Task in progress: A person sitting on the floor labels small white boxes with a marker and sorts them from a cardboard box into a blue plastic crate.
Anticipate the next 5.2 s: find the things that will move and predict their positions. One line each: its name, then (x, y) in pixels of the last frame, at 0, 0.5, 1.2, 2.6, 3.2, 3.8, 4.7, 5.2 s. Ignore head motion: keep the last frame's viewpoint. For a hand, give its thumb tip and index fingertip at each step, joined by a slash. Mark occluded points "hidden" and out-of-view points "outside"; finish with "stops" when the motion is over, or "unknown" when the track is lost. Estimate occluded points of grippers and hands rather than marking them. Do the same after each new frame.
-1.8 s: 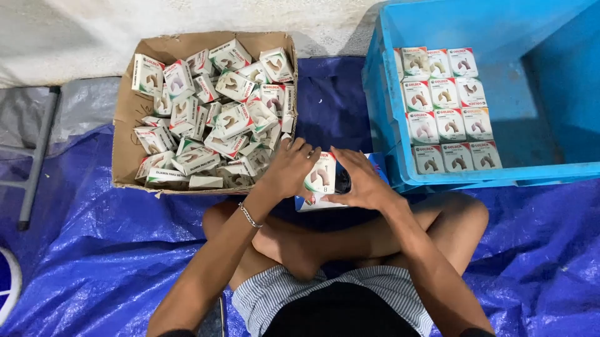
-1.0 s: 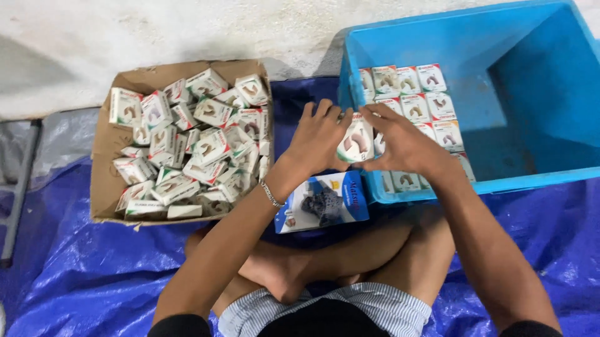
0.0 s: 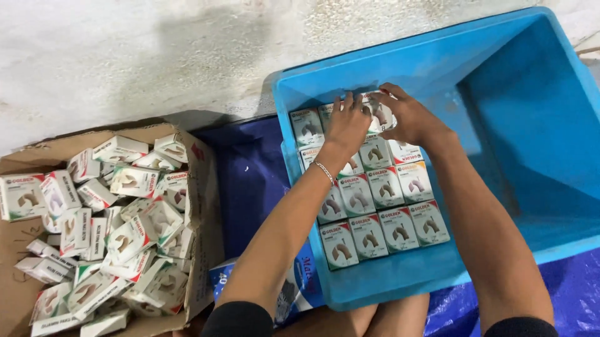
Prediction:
small white Golden box: (379, 112) (362, 110) (363, 117) stops
small white Golden box: hidden hidden hidden (154, 287) outside (242, 297) (238, 299) (246, 283)
left hand: (367, 127)/(364, 111) (354, 133)/(361, 120) (336, 207)/(321, 205) (160, 297)/(154, 287) outside/(162, 314) (250, 313)/(243, 266) (244, 307)/(240, 267) (244, 303)/(237, 270)
right hand: (382, 137)/(372, 97) (368, 135)/(366, 122) (336, 198)/(339, 197) (143, 308)/(143, 287) outside/(144, 336) (248, 323)/(231, 289) (241, 333)/(229, 302) (252, 310)/(246, 298)

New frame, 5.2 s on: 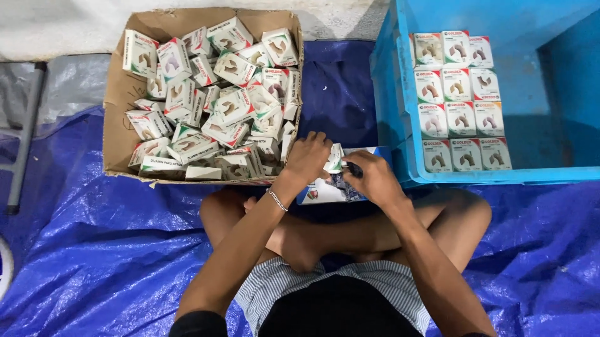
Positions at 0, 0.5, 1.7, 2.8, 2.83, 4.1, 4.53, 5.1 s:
small white Golden box: (332, 159) (332, 160) (336, 171) (336, 176) (336, 174) (341, 172) stops
dark blue-grey cloth: (349, 183) (349, 183) (365, 170) (346, 158) (345, 156) (363, 180) (361, 165) (361, 157)
left hand: (326, 177)/(326, 147) (326, 178)/(325, 147) (327, 195)/(331, 149) (328, 197)/(330, 153) (329, 198)/(330, 153) (337, 198)/(338, 153) stops
right hand: (344, 172)/(341, 160) (345, 166)/(340, 160) (368, 166)/(369, 147) (349, 163)/(343, 148) (348, 164)/(343, 150) (352, 180)/(361, 176) (350, 166)/(358, 171) (352, 155)/(354, 159)

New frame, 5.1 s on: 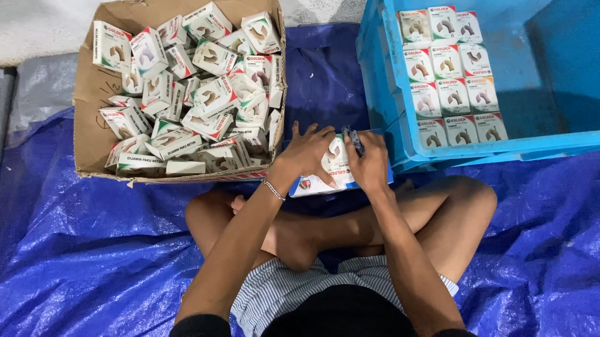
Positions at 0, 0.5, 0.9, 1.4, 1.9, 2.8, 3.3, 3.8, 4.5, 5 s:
dark blue-grey cloth: (355, 142) (360, 153) (357, 170) (355, 146) (349, 138) (352, 149) (347, 136) (354, 178) (365, 161) (350, 151)
left hand: (335, 187)/(334, 136) (332, 187)/(336, 138) (331, 189)/(336, 138) (330, 188)/(334, 138) (331, 182)/(336, 138) (332, 167)/(335, 141) (331, 170)/(335, 140) (328, 184)/(333, 138) stops
right hand: (345, 138)/(348, 142) (347, 146)/(351, 155) (351, 170)/(351, 180) (344, 147)/(346, 151) (344, 137)/(345, 143) (342, 153)/(347, 159) (344, 136)/(345, 145) (345, 186)/(348, 177) (363, 145)/(364, 136) (348, 154)/(349, 150)

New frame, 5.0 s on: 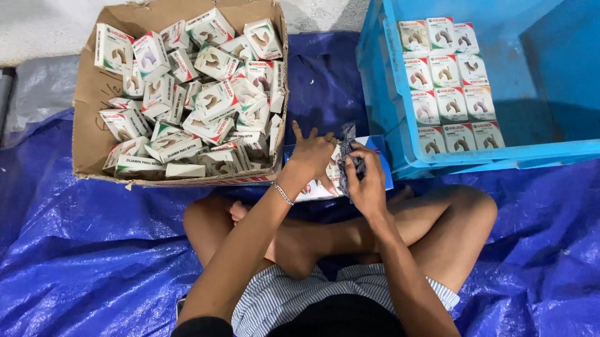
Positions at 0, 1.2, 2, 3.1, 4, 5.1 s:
dark blue-grey cloth: (351, 155) (343, 149) (344, 174) (347, 168) (345, 175) (349, 167)
right hand: (349, 158)/(350, 154) (337, 168)/(341, 160) (336, 176)/(340, 168) (341, 181)/(345, 152) (347, 189)/(331, 178) (342, 174)/(332, 164)

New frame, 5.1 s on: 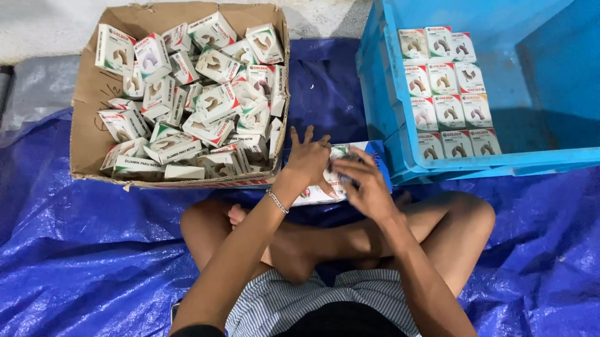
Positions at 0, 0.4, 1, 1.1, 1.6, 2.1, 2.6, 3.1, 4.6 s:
dark blue-grey cloth: (348, 172) (352, 161) (353, 185) (355, 163) (356, 185) (352, 161) (372, 177) (354, 163) (354, 158)
left hand: (329, 194)/(327, 148) (329, 193)/(327, 149) (329, 195)/(326, 148) (329, 196)/(326, 149) (329, 196)/(326, 148) (330, 194)/(327, 148) (342, 197)/(312, 169) (328, 184)/(331, 152) (328, 184)/(329, 153)
right hand: (341, 179)/(332, 169) (341, 159)/(339, 150) (342, 164)/(343, 157) (342, 153)/(345, 146) (344, 185)/(351, 177) (346, 151)/(344, 153) (362, 161)/(369, 164) (351, 158)/(354, 155) (355, 162)/(355, 146)

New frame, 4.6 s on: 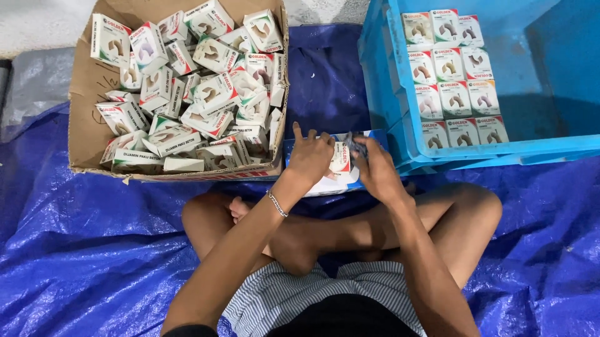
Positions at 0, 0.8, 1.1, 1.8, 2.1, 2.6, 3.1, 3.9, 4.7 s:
dark blue-grey cloth: (355, 148) (357, 147) (364, 182) (363, 156) (363, 175) (364, 175) (356, 146) (337, 162) (349, 177)
left hand: (329, 175)/(330, 143) (328, 173)/(330, 143) (330, 176)/(329, 145) (333, 185)/(338, 145) (332, 184)/(339, 145) (332, 184)/(338, 145) (322, 186)/(325, 137) (327, 187)/(324, 139) (328, 190)/(326, 139)
right hand: (356, 152)/(356, 136) (356, 148)/(355, 135) (358, 186)/(356, 170) (359, 157)/(359, 143) (360, 182)/(356, 167) (359, 181)/(353, 166) (353, 150)/(355, 132) (334, 166)/(330, 145) (339, 190)/(343, 171)

